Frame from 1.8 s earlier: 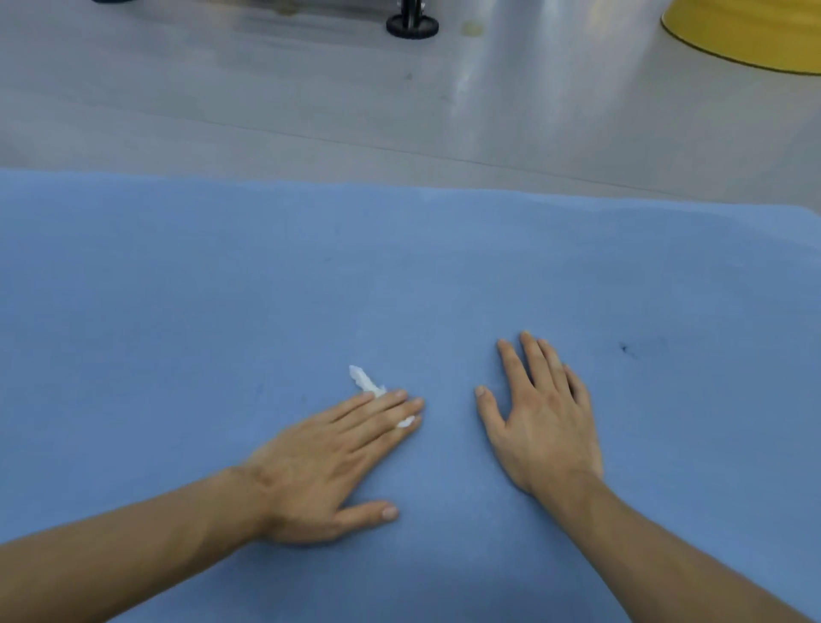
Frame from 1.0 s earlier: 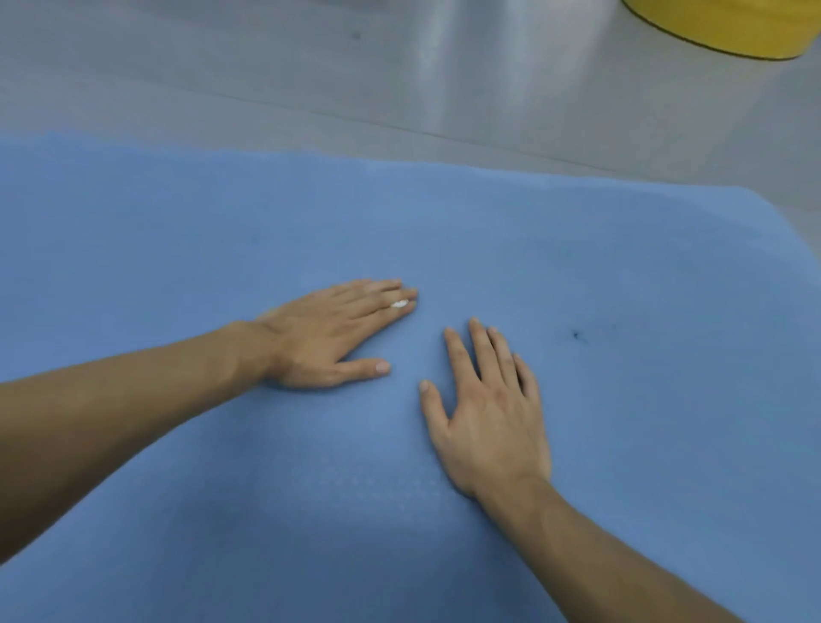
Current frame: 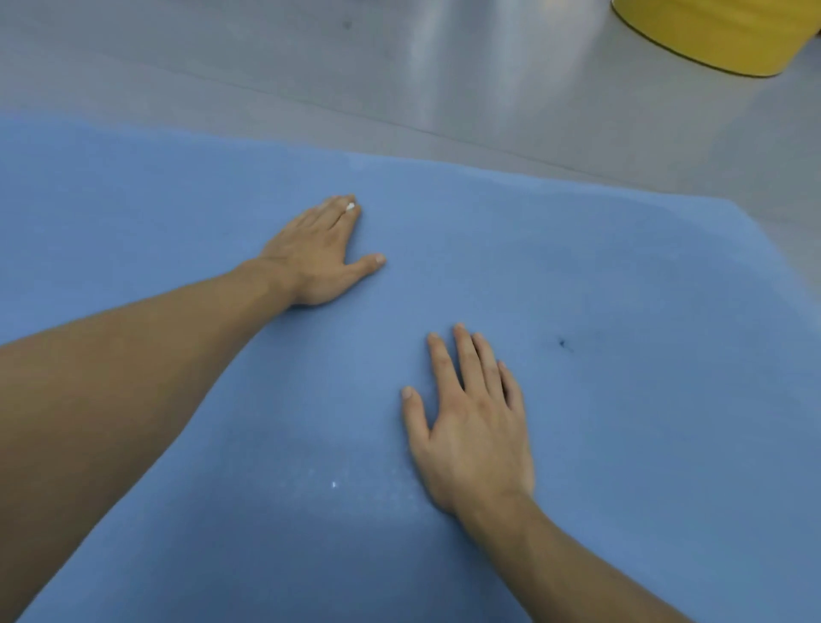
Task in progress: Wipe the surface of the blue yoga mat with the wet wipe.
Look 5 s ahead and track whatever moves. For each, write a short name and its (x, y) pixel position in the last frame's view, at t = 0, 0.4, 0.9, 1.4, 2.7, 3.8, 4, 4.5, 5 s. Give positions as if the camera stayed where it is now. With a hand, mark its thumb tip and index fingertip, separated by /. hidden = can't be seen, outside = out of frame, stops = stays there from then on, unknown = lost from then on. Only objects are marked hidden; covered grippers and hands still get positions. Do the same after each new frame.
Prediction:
white wet wipe: (350, 206) (319, 304) (291, 364) (344, 203) (373, 249) (267, 258) (281, 293) (245, 470) (232, 289)
left hand: (376, 254)/(351, 202) (358, 380)/(325, 295) (320, 437)/(297, 353) (376, 245)/(346, 199) (402, 299)/(399, 244) (289, 276)/(269, 227) (294, 343)/(287, 272) (233, 594)/(264, 472) (240, 309)/(237, 252)

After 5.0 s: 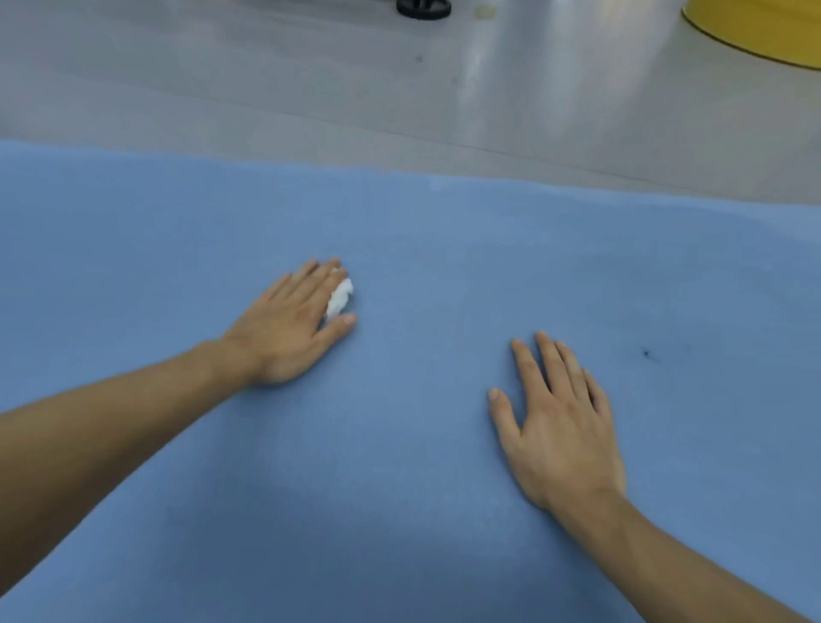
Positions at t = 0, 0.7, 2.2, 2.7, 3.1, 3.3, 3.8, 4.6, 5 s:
white wet wipe: (339, 297) (289, 400) (425, 434) (419, 603) outside outside (262, 574) (200, 456) (210, 533)
left hand: (349, 314)/(340, 265) (260, 522)/(270, 409) (414, 460)/(415, 390) outside outside outside outside/(257, 518) outside outside/(183, 510)
right hand: (501, 391)/(521, 340) (498, 394)/(522, 350) (489, 411)/(513, 355) outside/(456, 515) outside outside (360, 550)/(404, 551) (463, 431)/(463, 428) (335, 482)/(229, 504)

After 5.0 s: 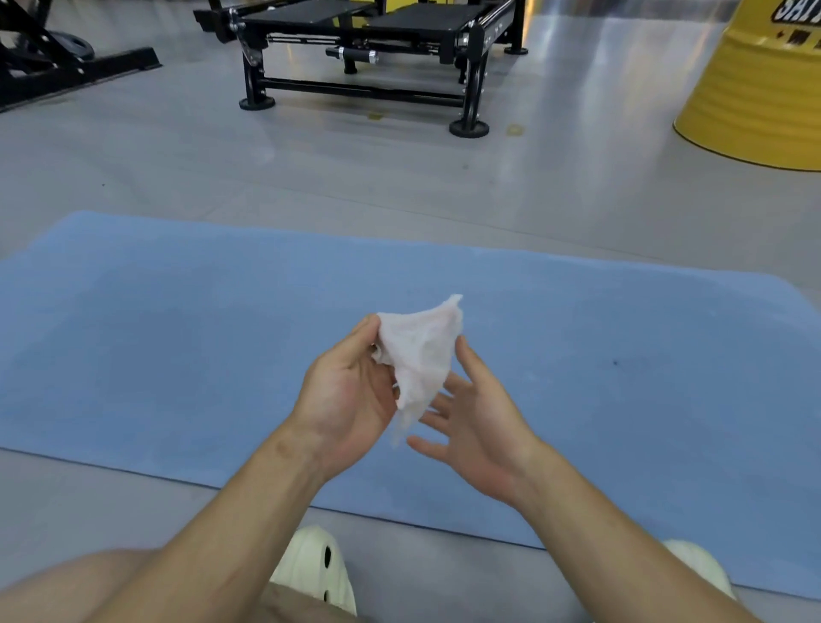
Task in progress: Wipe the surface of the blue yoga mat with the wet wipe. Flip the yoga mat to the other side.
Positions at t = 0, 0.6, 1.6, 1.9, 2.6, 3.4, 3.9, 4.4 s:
white wet wipe: (418, 351) (433, 372) (432, 427) (446, 460) (469, 445) (443, 453) (437, 397) (498, 366)
blue and gray yoga mat: (404, 360) (404, 360) (404, 360) (404, 360) (404, 360) (403, 353) (405, 329) (382, 279)
left hand: (377, 320)/(421, 333) (449, 391)/(444, 358) (415, 409)/(437, 415) (401, 438)/(392, 424) (346, 492)/(383, 432) (345, 466)/(374, 451) (336, 405)/(348, 393) (243, 311)/(242, 298)
right hand: (454, 337)/(405, 367) (459, 352)/(417, 358) (448, 397)/(456, 423) (465, 430)/(476, 402) (466, 489)/(443, 451) (478, 516)/(447, 468) (486, 446)/(456, 420) (526, 301)/(510, 295)

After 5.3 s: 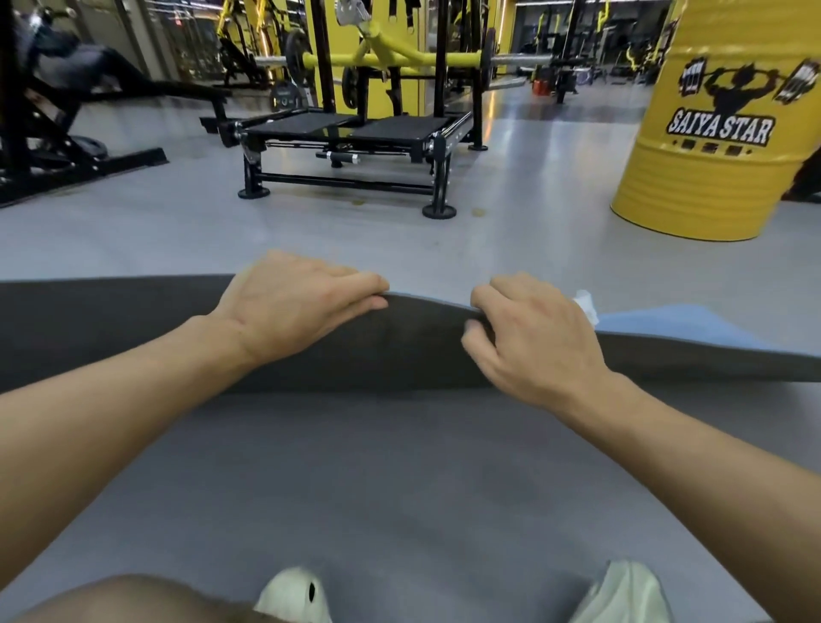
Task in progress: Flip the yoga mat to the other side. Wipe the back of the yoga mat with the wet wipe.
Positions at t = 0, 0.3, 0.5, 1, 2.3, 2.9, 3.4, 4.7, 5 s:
white wet wipe: (585, 306) (598, 241) (671, 160) hidden (549, 129) (491, 282) (494, 322) (474, 432) (458, 482)
blue and gray yoga mat: (404, 340) (415, 322) (429, 293) (479, 229) (432, 241) (420, 348) (428, 368) (427, 410) (427, 410)
left hand: (382, 290)/(374, 284) (419, 232)/(398, 234) (443, 126)/(415, 135) unknown
right hand: (474, 318)/(499, 326) (455, 242)/(490, 264) (483, 138)/(525, 165) outside (449, 103)/(453, 94) (432, 263)/(437, 272) (448, 297)/(448, 293) (454, 451)/(438, 429) (471, 479)/(463, 479)

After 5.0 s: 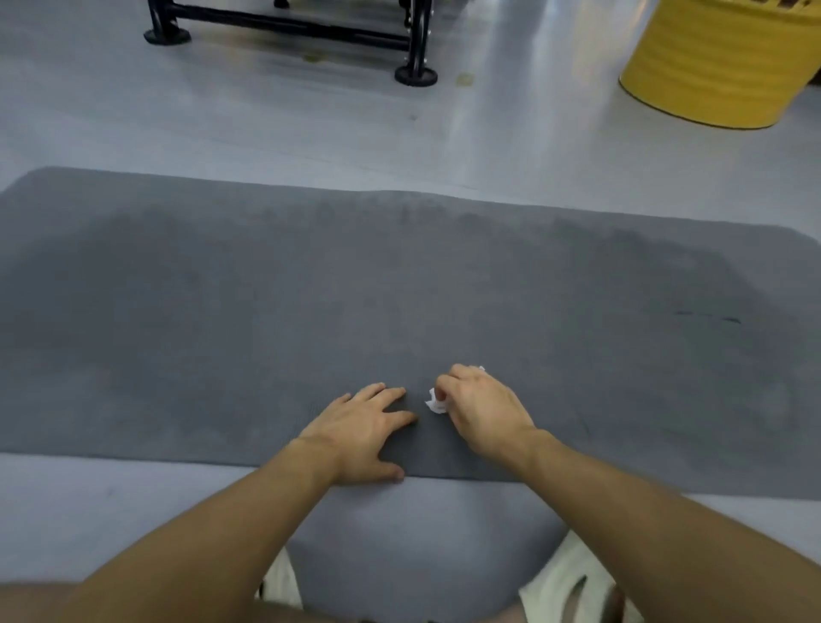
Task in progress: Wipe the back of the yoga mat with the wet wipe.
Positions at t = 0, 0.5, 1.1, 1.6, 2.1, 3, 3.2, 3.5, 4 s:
white wet wipe: (439, 401) (478, 394) (457, 405) (467, 426) (420, 361) (406, 406) (486, 359) (435, 406) (497, 393)
blue and gray yoga mat: (404, 321) (403, 322) (405, 322) (406, 340) (412, 344) stops
left hand: (404, 471)/(416, 409) (402, 463)/(412, 416) (380, 454)/(414, 418) (381, 488)/(423, 452) (387, 411)/(397, 371) (383, 389)/(372, 345) stops
right hand: (454, 398)/(445, 398) (411, 471)/(434, 430) (430, 459)/(417, 437) (439, 500)/(448, 488) (425, 398)/(414, 360) (388, 468)/(397, 409) (456, 392)/(487, 356) (395, 476)/(416, 409) (455, 432)/(497, 390)

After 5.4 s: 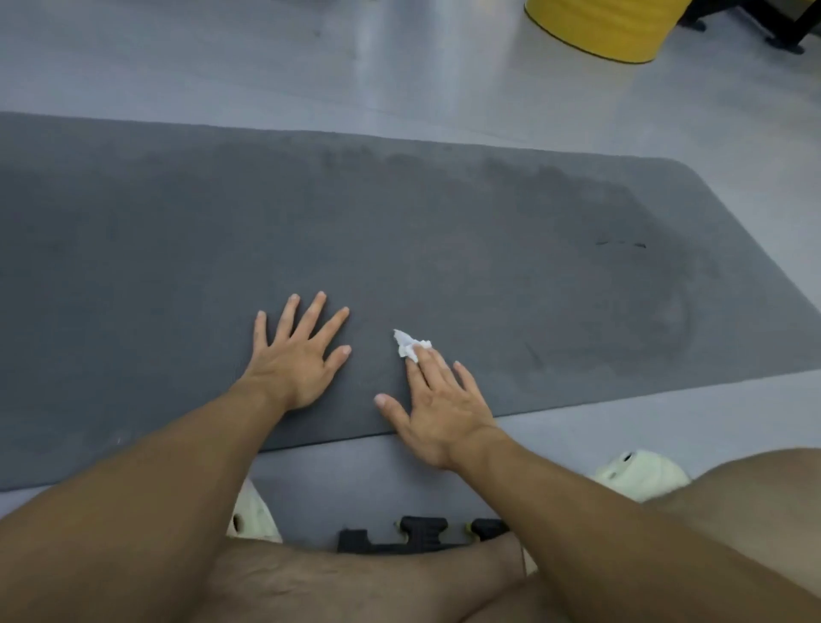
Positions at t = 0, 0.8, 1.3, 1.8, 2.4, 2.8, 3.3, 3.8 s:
white wet wipe: (410, 344) (395, 335) (465, 338) (459, 345) (334, 377) (435, 290) (283, 318) (331, 248)
left hand: (347, 342)/(344, 304) (348, 346)/(345, 307) (350, 346)/(344, 307) (347, 348)/(342, 308) (332, 354)/(337, 312) (278, 333)/(266, 298) (241, 323)/(217, 288) (242, 322)/(218, 287)
right hand: (382, 394)/(412, 350) (358, 399)/(389, 345) (399, 388)/(451, 355) (430, 389)/(482, 360) (310, 482)/(333, 396) (408, 330)/(450, 305) (276, 398)/(291, 338) (299, 295)/(321, 262)

